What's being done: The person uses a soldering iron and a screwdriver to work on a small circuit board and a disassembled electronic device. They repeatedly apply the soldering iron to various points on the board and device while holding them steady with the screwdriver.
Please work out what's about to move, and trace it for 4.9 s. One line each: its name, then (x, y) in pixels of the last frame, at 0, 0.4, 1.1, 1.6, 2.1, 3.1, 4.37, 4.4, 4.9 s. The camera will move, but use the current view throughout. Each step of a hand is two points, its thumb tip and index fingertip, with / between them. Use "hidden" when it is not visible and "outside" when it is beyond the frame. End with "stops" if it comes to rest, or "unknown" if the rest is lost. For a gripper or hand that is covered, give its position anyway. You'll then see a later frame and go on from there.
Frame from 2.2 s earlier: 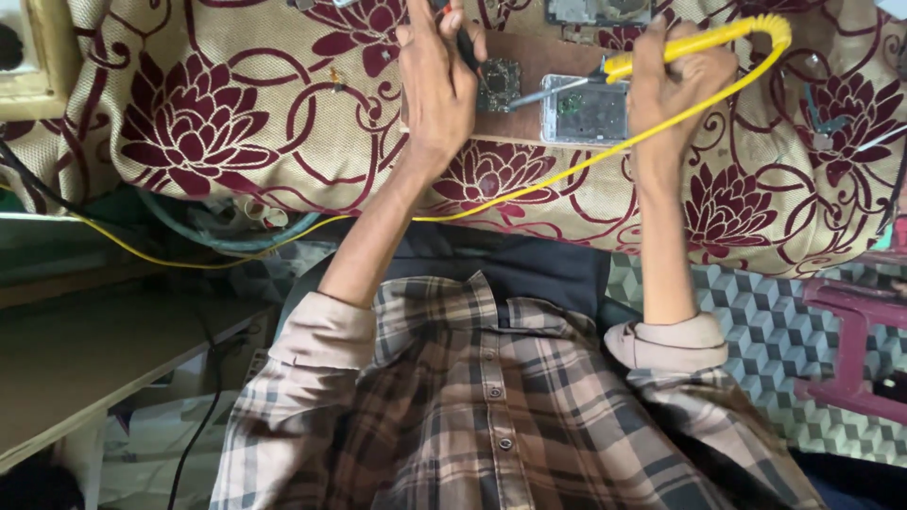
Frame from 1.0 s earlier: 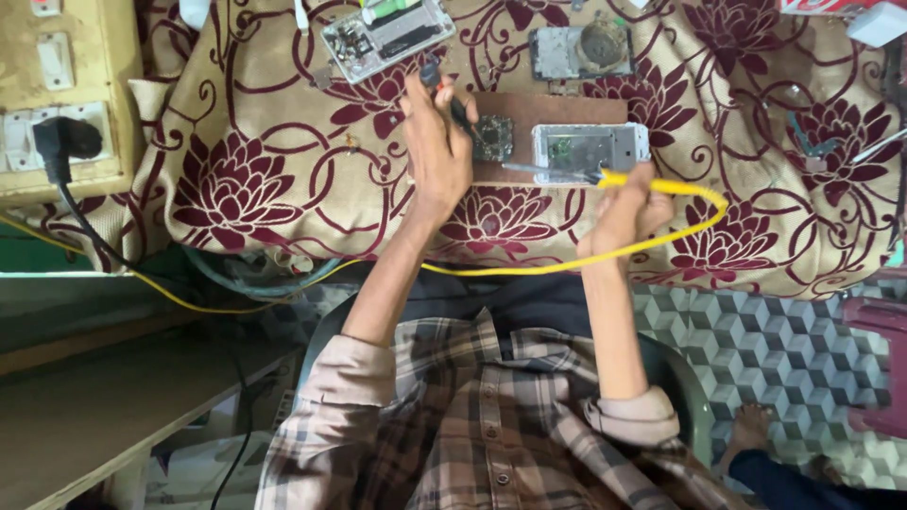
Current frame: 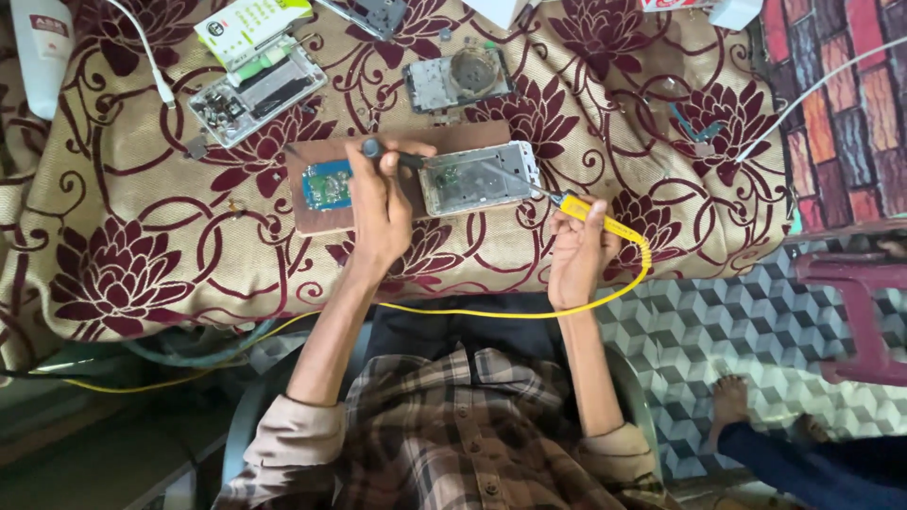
yellow corded soldering iron: (572, 207) (574, 214) (559, 206) (551, 195) (556, 189) (570, 190) (557, 174) stops
left hand: (389, 143)/(390, 143) (395, 146)/(400, 149) (392, 159)/(394, 152) (379, 155)/(388, 137) (381, 157)/(387, 139) (386, 158)/(393, 146) (388, 168)/(387, 150) stops
right hand: (610, 199)/(584, 193) (605, 211)/(582, 206) (591, 201)/(580, 202) (576, 187)/(568, 184) (583, 182)/(576, 182) (604, 176)/(584, 183) (591, 148)/(576, 170) stops

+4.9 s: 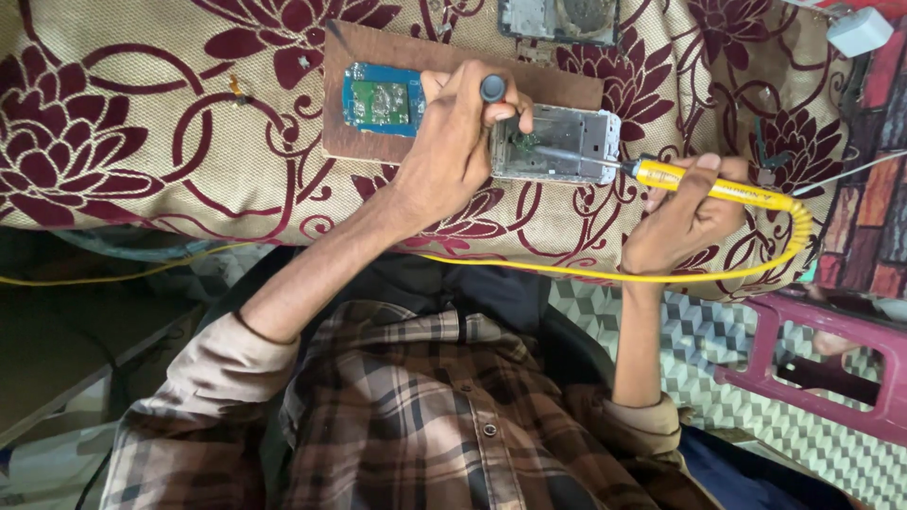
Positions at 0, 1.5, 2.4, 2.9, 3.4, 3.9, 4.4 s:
yellow corded soldering iron: (653, 173) (644, 199) (636, 201) (624, 217) (633, 217) (652, 209) (627, 214)
black and orange screwdriver with grey cap: (502, 108) (508, 107) (503, 108) (505, 110) (506, 111) (508, 111) (444, 124)
left hand: (481, 114)/(500, 96) (486, 112)/(504, 103) (488, 108)/(503, 100) (492, 108)/(504, 103) (490, 115)/(503, 103) (489, 113)/(503, 103) (445, 110)/(442, 102)
right hand: (711, 160)/(680, 178) (701, 204)/(660, 204) (693, 206)/(656, 205) (674, 229)/(653, 225) (687, 233)/(660, 230) (709, 226)/(669, 217) (669, 230)/(635, 198)

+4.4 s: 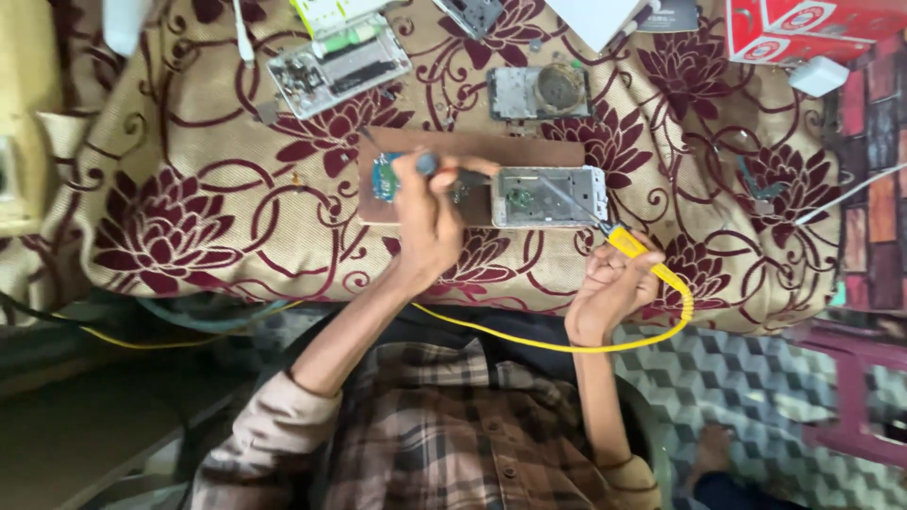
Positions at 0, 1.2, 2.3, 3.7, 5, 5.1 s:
yellow corded soldering iron: (624, 241) (547, 249) (518, 231) (517, 208) (487, 130) (487, 133)
black and orange screwdriver with grey cap: (445, 176) (371, 186) (376, 176) stops
left hand: (443, 165)/(443, 161) (357, 165)/(364, 162) (374, 176)/(378, 161) (375, 179)/(386, 156) (374, 185)/(380, 155) (374, 188)/(383, 158)
right hand: (661, 250)/(630, 227) (584, 251)/(564, 244) (546, 222)/(534, 226) (542, 189)/(536, 206) (462, 137)/(475, 138) (466, 138)/(477, 139)

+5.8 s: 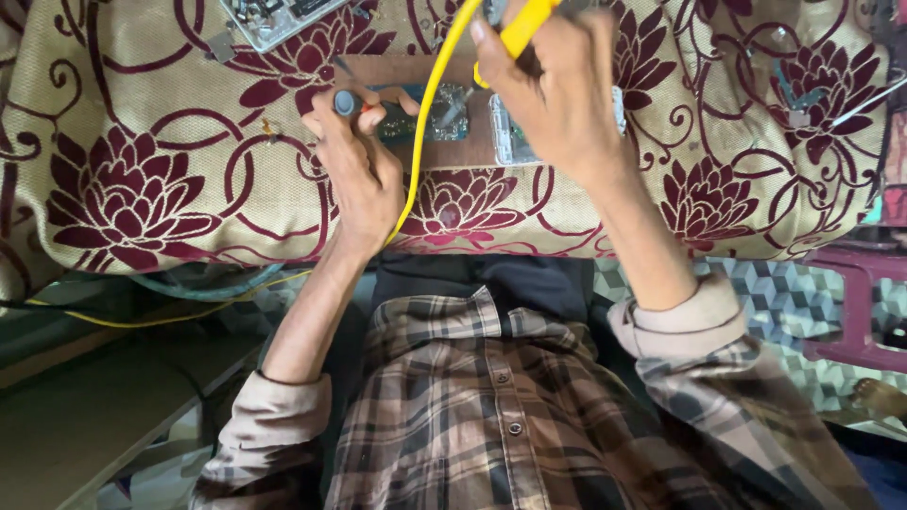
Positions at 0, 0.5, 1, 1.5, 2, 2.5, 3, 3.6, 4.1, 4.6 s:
yellow corded soldering iron: (499, 55) (536, 107) (551, 112) (560, 167) (549, 172) (548, 162) (528, 83) (550, 164) (629, 156) (837, 182)
left hand: (361, 132)/(368, 91) (361, 129)/(368, 94) (357, 127)/(366, 95) (358, 127)/(367, 95) (361, 123)/(372, 98) (361, 125)/(369, 87) (363, 122)/(370, 98) (360, 123)/(367, 97) (354, 100)/(363, 88) (360, 104)/(369, 94)
right hand: (488, 40)/(505, 47) (528, 84)/(546, 116) (563, 83)/(558, 112) (596, 147)/(572, 154) (584, 152)/(566, 165) (581, 134)/(566, 150) (525, 55)/(543, 93) (585, 133)/(568, 154) (647, 178)/(650, 157) (878, 218)/(893, 179)

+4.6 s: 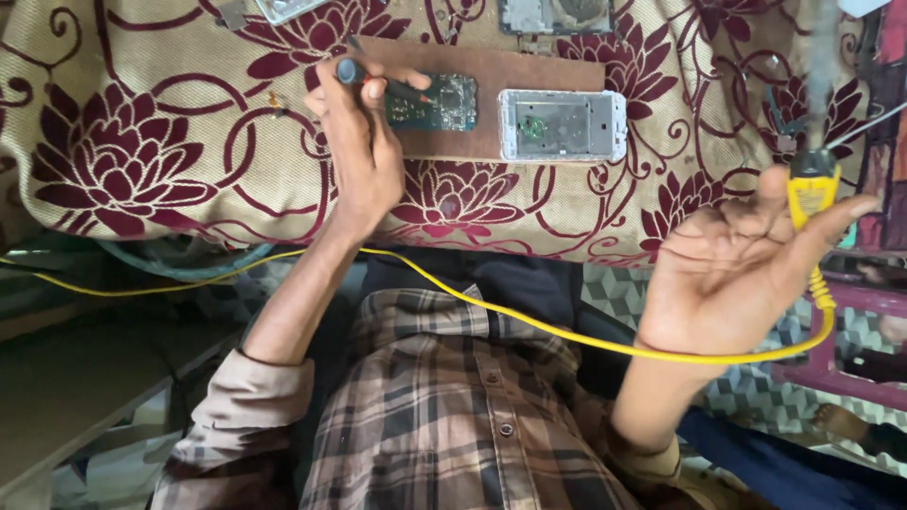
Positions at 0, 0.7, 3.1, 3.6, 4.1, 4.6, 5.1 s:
yellow corded soldering iron: (812, 191) (639, 182) hidden hidden hidden (658, 183) (597, 166)
black and orange screwdriver with grey cap: (376, 82) (380, 82) (472, 413) (492, 474) outside (437, 296) (338, 129)
left hand: (371, 79)/(378, 72) (375, 69)/(381, 64) (443, 409)/(468, 381) outside/(483, 509) (485, 495)/(460, 443) (446, 320)/(454, 301) (333, 115)/(346, 114)
right hand: (847, 227)/(862, 191) (683, 188)/(645, 180) outside unknown

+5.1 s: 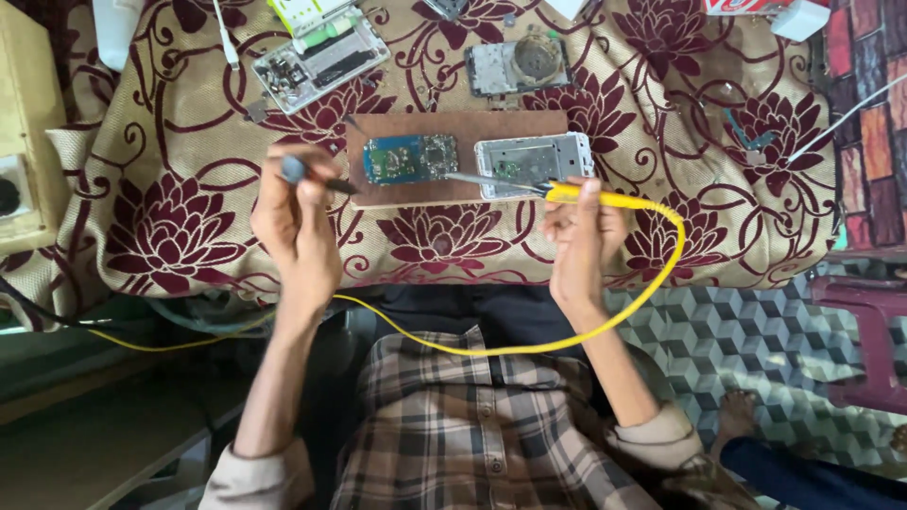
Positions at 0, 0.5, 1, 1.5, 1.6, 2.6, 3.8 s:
yellow corded soldering iron: (563, 191) (515, 175) stops
black and orange screwdriver with grey cap: (323, 180) (340, 157) (341, 153) (348, 154) stops
left hand: (317, 169)/(330, 168) (314, 114)/(335, 119) (323, 129)/(340, 133) (326, 127)/(342, 134) (326, 126)/(343, 133) (328, 126)/(341, 130) (329, 118)/(346, 121)
right hand: (595, 182)/(569, 183) (541, 151)/(524, 148) (545, 162)/(530, 157) (539, 172)/(526, 166) (541, 170)/(527, 166) (539, 172)/(524, 168) (542, 157)/(525, 157)

